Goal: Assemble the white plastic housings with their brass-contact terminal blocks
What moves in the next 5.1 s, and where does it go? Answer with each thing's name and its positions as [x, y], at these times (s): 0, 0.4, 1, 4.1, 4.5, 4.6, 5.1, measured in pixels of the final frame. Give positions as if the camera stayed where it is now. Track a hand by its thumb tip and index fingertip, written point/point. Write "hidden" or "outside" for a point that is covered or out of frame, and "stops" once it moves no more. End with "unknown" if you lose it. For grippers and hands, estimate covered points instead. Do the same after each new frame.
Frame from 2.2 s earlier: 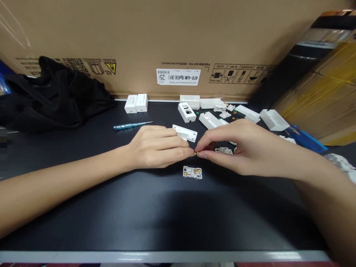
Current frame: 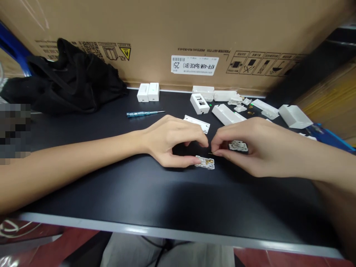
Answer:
small brass contact piece: [210, 154] [207, 160] hidden hidden hidden hidden hidden
left hand: [198, 163]/[204, 150] [198, 166]/[201, 158] [199, 167]/[198, 163] [197, 166]/[199, 164] [198, 163]/[199, 161] stops
right hand: [224, 154]/[217, 162] [215, 156]/[214, 166] [215, 161]/[209, 170] [222, 163]/[216, 172] [215, 155]/[210, 162] [215, 154]/[212, 163] [211, 157]/[213, 165]

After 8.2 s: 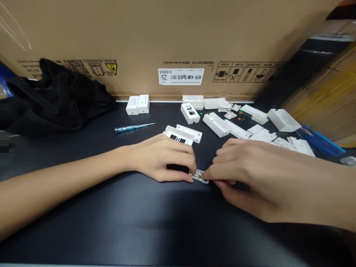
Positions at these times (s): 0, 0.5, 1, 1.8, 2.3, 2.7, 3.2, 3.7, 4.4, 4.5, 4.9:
white terminal block with brass contacts: [199, 177] [201, 171] [199, 174] [202, 169] [200, 157] [196, 154] [190, 151] [189, 157] [184, 169] stops
small brass contact piece: hidden hidden hidden hidden [200, 171] [200, 171] [198, 169] [198, 165] [199, 159] [198, 159] [197, 155]
left hand: [191, 180]/[193, 175] [189, 177]/[191, 174] [191, 178]/[192, 172] [189, 173]/[190, 170] [184, 158]/[185, 165] [189, 157]/[189, 154] [186, 157]/[193, 147] [175, 161]/[199, 151] [192, 173]/[192, 157] [191, 166]/[193, 157] [190, 161]/[194, 158]

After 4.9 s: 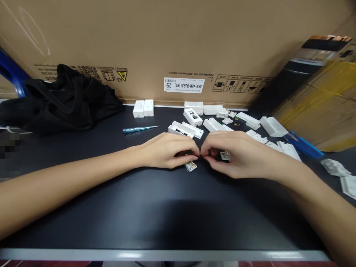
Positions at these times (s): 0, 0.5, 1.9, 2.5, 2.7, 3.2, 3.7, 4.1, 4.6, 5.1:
small brass contact piece: [200, 156] [200, 159] [197, 153] [194, 151] [195, 148] [195, 141] [195, 143] [197, 160] [193, 167] hidden
left hand: [194, 160]/[196, 158] [182, 164]/[192, 160] [196, 155]/[192, 151] [194, 153]/[190, 147] [194, 150]/[189, 144] [195, 141]/[187, 137] [196, 144]/[189, 139] [186, 175]/[190, 155] [189, 176]/[190, 173] [185, 175]/[191, 174]
right hand: [212, 156]/[206, 161] [214, 157]/[206, 160] [204, 154]/[202, 160] [202, 153]/[200, 158] [202, 150]/[200, 154] [200, 143]/[198, 145] [202, 145]/[199, 149] [207, 159]/[202, 166] [203, 165]/[197, 174] [203, 166]/[197, 173]

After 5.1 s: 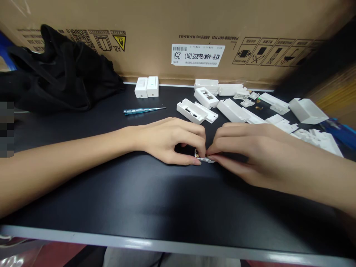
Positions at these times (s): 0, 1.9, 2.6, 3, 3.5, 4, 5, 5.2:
white terminal block with brass contacts: [204, 158] [206, 158] [209, 149] [209, 139] [202, 129] [202, 133] [200, 137] [200, 137]
left hand: [196, 164]/[202, 163] [200, 167]/[202, 162] [199, 154]/[195, 152] [196, 142]/[194, 148] [195, 134]/[195, 136] [196, 138]/[195, 137] [188, 143]/[199, 140] [191, 144]/[202, 137]

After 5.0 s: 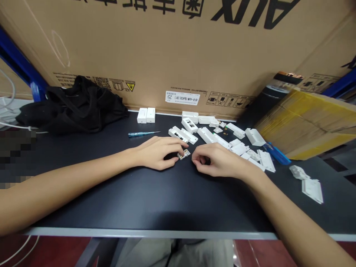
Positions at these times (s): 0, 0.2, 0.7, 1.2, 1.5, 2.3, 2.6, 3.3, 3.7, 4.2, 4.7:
white terminal block with brass contacts: [184, 154] [184, 155] [185, 162] [184, 167] [183, 167] [183, 167] [183, 167] [182, 166] [180, 168] [182, 169] [182, 171]
small brass contact piece: hidden hidden [195, 160] [191, 161] [187, 163] [187, 153] [187, 149] [185, 157] [182, 165] hidden hidden
left hand: [176, 159]/[183, 157] [178, 160]/[185, 155] [188, 175]/[187, 159] [184, 172]/[182, 166] [184, 163]/[182, 160] [184, 155]/[185, 154] [182, 150]/[185, 151] [180, 167]/[182, 152] [177, 171]/[179, 166] [176, 170]/[180, 170] [176, 169]/[179, 171]
right hand: [199, 163]/[197, 166] [203, 163]/[200, 165] [203, 164]/[201, 166] [199, 164]/[195, 165] [194, 164]/[191, 167] [192, 154]/[188, 156] [191, 152]/[188, 153] [192, 156]/[189, 160] [188, 164]/[184, 170] [188, 164]/[186, 172] [187, 167]/[187, 174]

